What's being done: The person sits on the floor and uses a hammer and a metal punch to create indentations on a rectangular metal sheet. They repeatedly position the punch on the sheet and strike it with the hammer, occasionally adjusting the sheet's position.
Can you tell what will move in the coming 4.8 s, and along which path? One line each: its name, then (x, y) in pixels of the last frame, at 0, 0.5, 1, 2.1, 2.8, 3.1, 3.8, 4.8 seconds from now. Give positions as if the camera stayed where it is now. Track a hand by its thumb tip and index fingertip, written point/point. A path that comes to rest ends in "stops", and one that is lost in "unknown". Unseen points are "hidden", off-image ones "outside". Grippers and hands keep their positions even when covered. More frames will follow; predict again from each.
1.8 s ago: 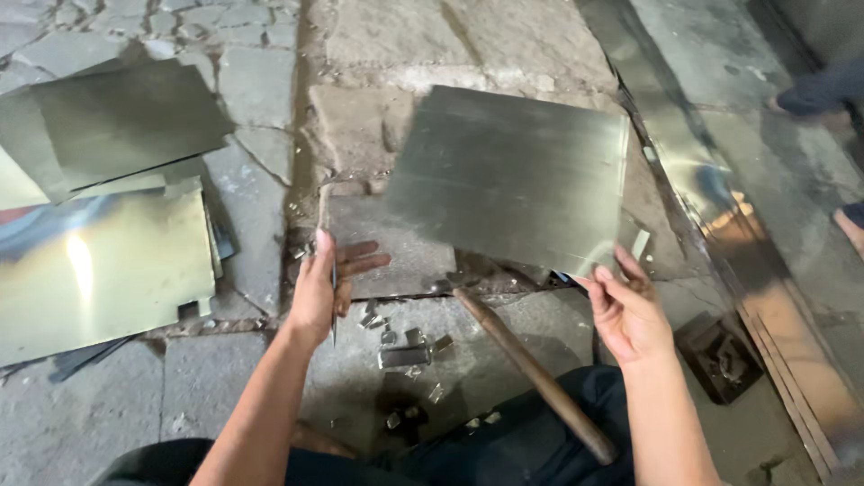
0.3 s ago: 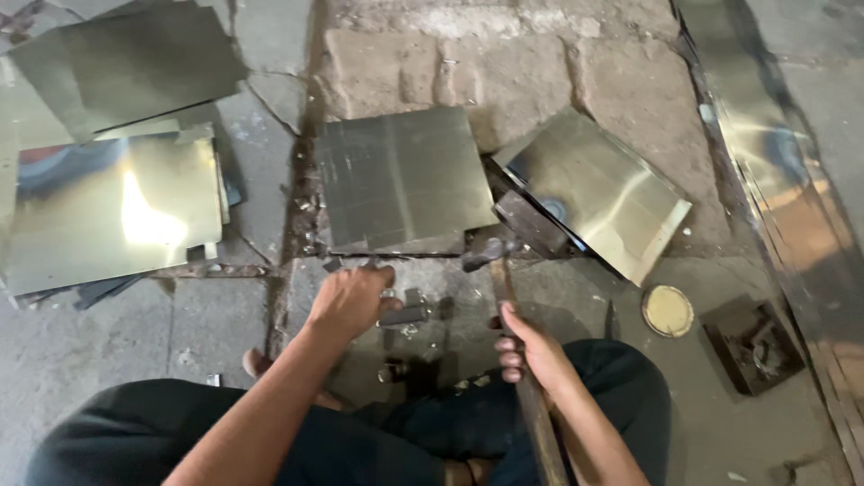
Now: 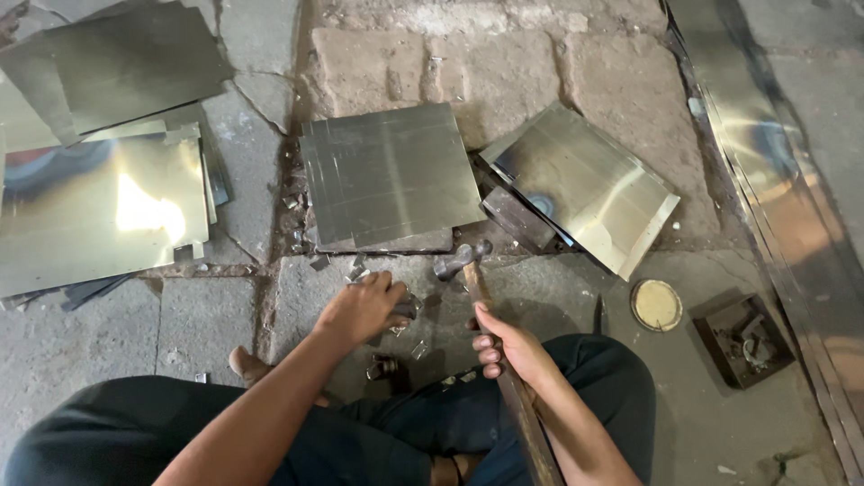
rectangular metal sheet: (394, 173) (394, 173) (394, 173) (394, 173) (394, 173) (394, 173) (394, 173) (377, 170)
wooden-handled ball-peen hammer: (502, 348) (490, 330) (491, 315) (461, 294) (441, 158) (394, 270) (437, 305) (443, 307)
thick metal punch: (398, 309) (323, 185) (335, 197) (334, 201) (337, 200) (335, 198) (348, 302) (348, 302)
left hand: (406, 325)/(394, 290) (323, 189)/(327, 176) (349, 210)/(339, 200) (348, 214)/(338, 204) (350, 215)/(340, 203) (345, 218)/(333, 205) (348, 238)/(337, 221) (319, 209)/(325, 199)
right hand: (485, 308)/(476, 328) (479, 301)/(468, 321) (481, 293)/(466, 310) (430, 269)/(429, 282) (467, 192)/(434, 236) (395, 256)/(400, 289) (421, 289)/(429, 318) (414, 300)/(436, 317)

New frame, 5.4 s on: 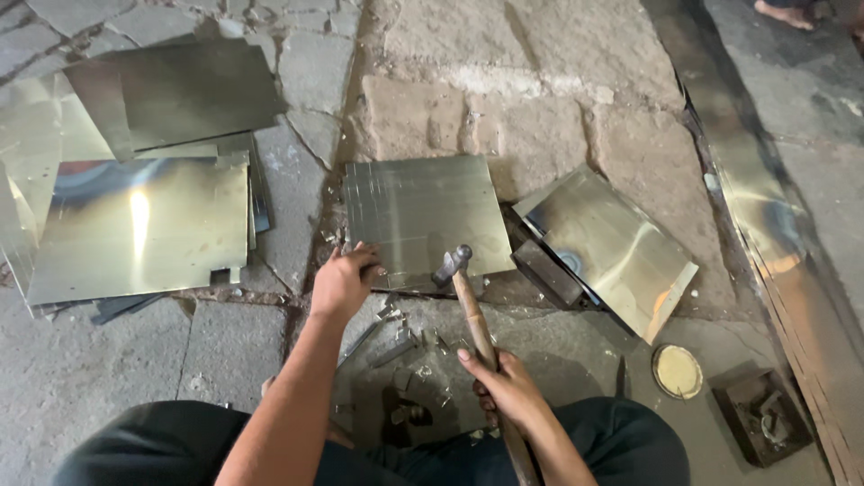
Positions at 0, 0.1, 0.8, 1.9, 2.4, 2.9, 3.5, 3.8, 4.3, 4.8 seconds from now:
rectangular metal sheet: (425, 221) (426, 221) (422, 219) (424, 221) (419, 214) (419, 214) (410, 211) (412, 209) (412, 205) (414, 217)
wooden-handled ball-peen hammer: (489, 362) (487, 359) (478, 337) (487, 359) (487, 356) (485, 341) (458, 300) (459, 296) (439, 295) (494, 353)
left hand: (378, 269)/(376, 263) (385, 279)/(380, 270) (371, 261)/(367, 256) (378, 266)/(371, 254) (385, 260)/(373, 256) (365, 247)/(303, 208) (364, 251)/(285, 198) (368, 250)/(283, 197) (365, 244)/(277, 196) (358, 346)/(343, 332)
right hand: (463, 355)/(480, 371) (462, 353)/(480, 370) (460, 350)/(474, 363) (460, 353)/(480, 370) (461, 349)/(480, 367) (486, 335)/(479, 368) (443, 298)/(465, 316) (444, 298)/(463, 315) (429, 299)/(444, 309) (488, 326)/(477, 357)

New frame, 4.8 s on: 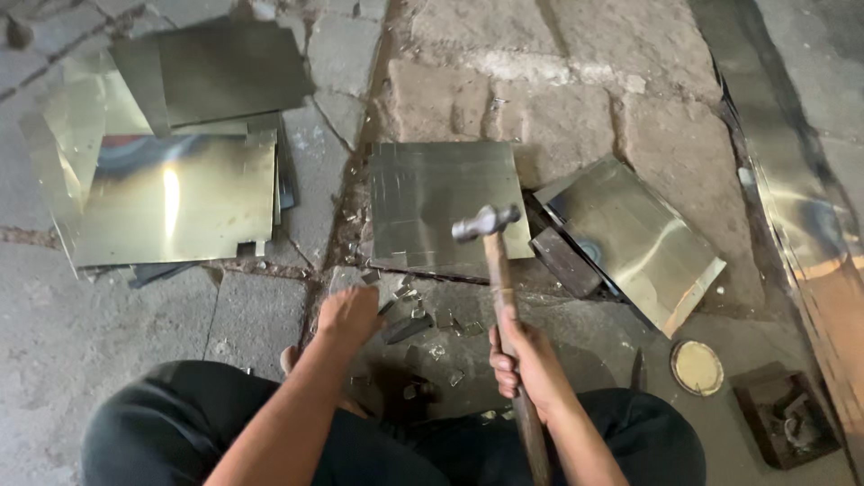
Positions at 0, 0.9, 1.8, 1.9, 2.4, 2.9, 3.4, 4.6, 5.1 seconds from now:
rectangular metal sheet: (447, 205) (447, 205) (447, 205) (447, 205) (447, 205) (447, 205) (447, 205) (308, 92) (240, 176)
wooden-handled ball-peen hammer: (512, 340) (493, 338) (484, 332) (483, 332) (481, 333) (434, 303) (534, 364) (508, 380) (508, 380)
thin pointed metal punch: (383, 309) (378, 212) (373, 210) (373, 210) (373, 209) (373, 211) (361, 239) (288, 202) (266, 213)
left hand: (381, 324)/(367, 309) (387, 225)/(380, 218) (384, 222)/(378, 216) (384, 223)/(379, 216) (385, 223)/(380, 215) (380, 219)/(375, 216) (382, 248)/(359, 245) (325, 188)/(320, 200) (319, 194)/(308, 201)
right hand: (508, 312)/(495, 343) (477, 309)/(489, 329) (477, 306)/(493, 325) (477, 306)/(493, 324) (483, 299)/(489, 329) (459, 295)/(467, 329) (515, 345)/(536, 331) (488, 342)/(495, 328) (490, 330)/(494, 317)

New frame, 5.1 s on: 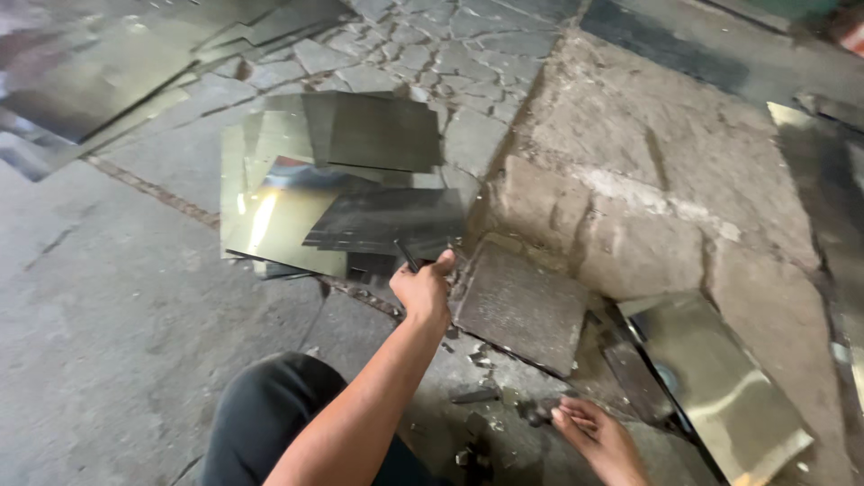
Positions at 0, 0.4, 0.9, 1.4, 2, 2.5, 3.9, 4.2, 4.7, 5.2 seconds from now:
rectangular metal sheet: (387, 223) (610, 292) (592, 335) (499, 253) (479, 281) stops
wooden-handled ball-peen hammer: (594, 446) (594, 446) (594, 446) (594, 446) (594, 446) outside outside outside (626, 446) (592, 395)
thick metal punch: (474, 397) (474, 397) (474, 397) (474, 397) (474, 397) (496, 389) (528, 317) (529, 316) (535, 324) (537, 326)
thin pointed metal punch: (406, 257) (572, 378) (507, 293) (468, 295) (481, 357) hidden (480, 407) stops
left hand: (448, 251)/(438, 255) (619, 408)/(608, 399) (484, 274)/(515, 315) (487, 300)/(484, 316) (490, 369)/(465, 365) (510, 400)/(489, 378) (540, 331)/(534, 322) (537, 333)/(534, 323) (542, 338)/(540, 325) (543, 344)/(539, 330)
right hand: (563, 417)/(565, 406) (666, 404)/(643, 376) (692, 441)/(684, 423) (648, 394)/(608, 390) (599, 420)/(605, 406) (604, 483)/(631, 474) (604, 473)/(633, 472) outside (631, 462)/(626, 474) (597, 396)/(583, 426)

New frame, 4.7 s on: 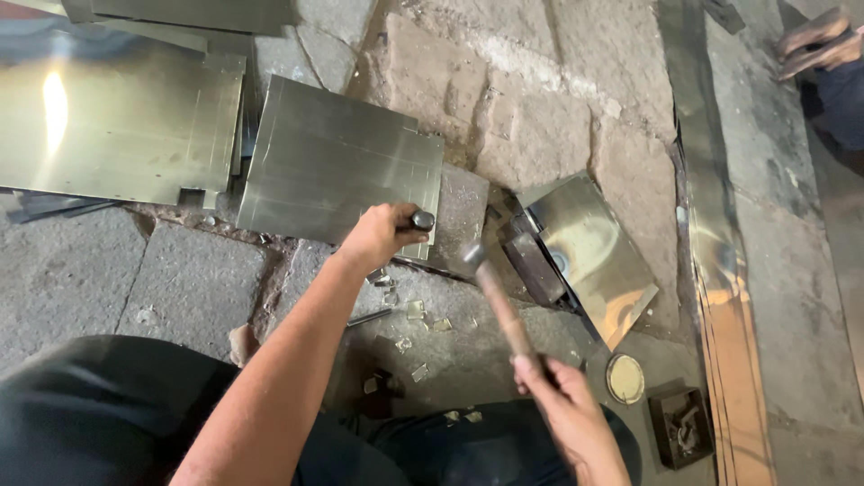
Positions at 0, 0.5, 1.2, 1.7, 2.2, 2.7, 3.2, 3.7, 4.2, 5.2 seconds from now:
rectangular metal sheet: (343, 166) (343, 166) (343, 166) (343, 166) (343, 166) (343, 166) (343, 166) (343, 166) (389, 200) (339, 198)
wooden-handled ball-peen hammer: (529, 362) (505, 329) (505, 359) (498, 369) (494, 364) (490, 362) (549, 314) (537, 364) (534, 355) (509, 365)
thick metal punch: (417, 223) (422, 224) (408, 200) (425, 228) (413, 225) (413, 226) (422, 229) (405, 321) (388, 355) (388, 355)
left hand: (425, 238)/(422, 222) (427, 243)/(421, 227) (417, 221)/(411, 210) (425, 247)/(427, 232) (417, 241)/(413, 227) (419, 242)/(414, 229) (427, 245)/(414, 235) (413, 327)/(391, 319) (390, 264)/(389, 233) (383, 262)/(376, 229)
right hand: (520, 358)/(511, 363) (495, 306)/(477, 335) (504, 339)/(484, 369) (486, 329)/(462, 360) (485, 325)/(461, 359) (486, 327)/(463, 361) (525, 332)/(495, 348) (505, 327)/(484, 362) (482, 325)/(449, 364) (465, 326)/(446, 352)

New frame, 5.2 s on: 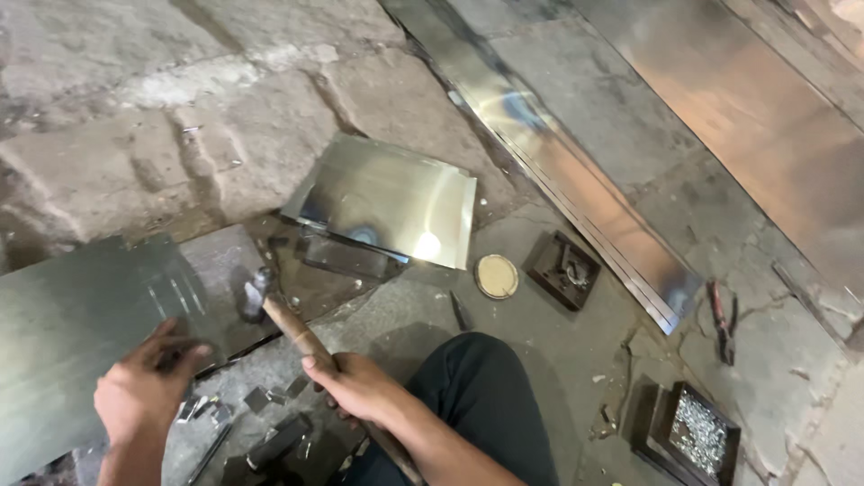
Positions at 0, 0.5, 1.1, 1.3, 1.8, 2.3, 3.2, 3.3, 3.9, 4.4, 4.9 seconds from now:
rectangular metal sheet: (88, 344) (46, 349) (31, 342) (41, 340) (38, 342) (41, 334) (31, 330) (40, 328) (31, 331) (48, 337) outside
wooden-handled ball-peen hammer: (337, 381) (334, 376) (327, 375) (329, 375) (330, 375) (330, 351) (317, 317) (313, 323) (308, 323) (394, 361) (371, 344)
left hand: (207, 354)/(176, 330) (201, 351)/(168, 338) (178, 337)/(150, 315) (196, 339)/(167, 346) (216, 364)/(148, 311) (166, 338)/(38, 284) (160, 327)/(3, 294) (161, 330)/(12, 294) (166, 331)/(3, 304) (85, 380)/(113, 413) outside
right hand: (306, 360)/(322, 385) (303, 354)/(319, 381) (297, 354)/(312, 382) (299, 353)/(315, 381) (299, 352)/(316, 380) (313, 340)/(328, 371) (292, 329)/(328, 326) (288, 330)/(322, 329) (279, 331)/(326, 330) (326, 346)/(344, 308) (335, 359)/(345, 327)

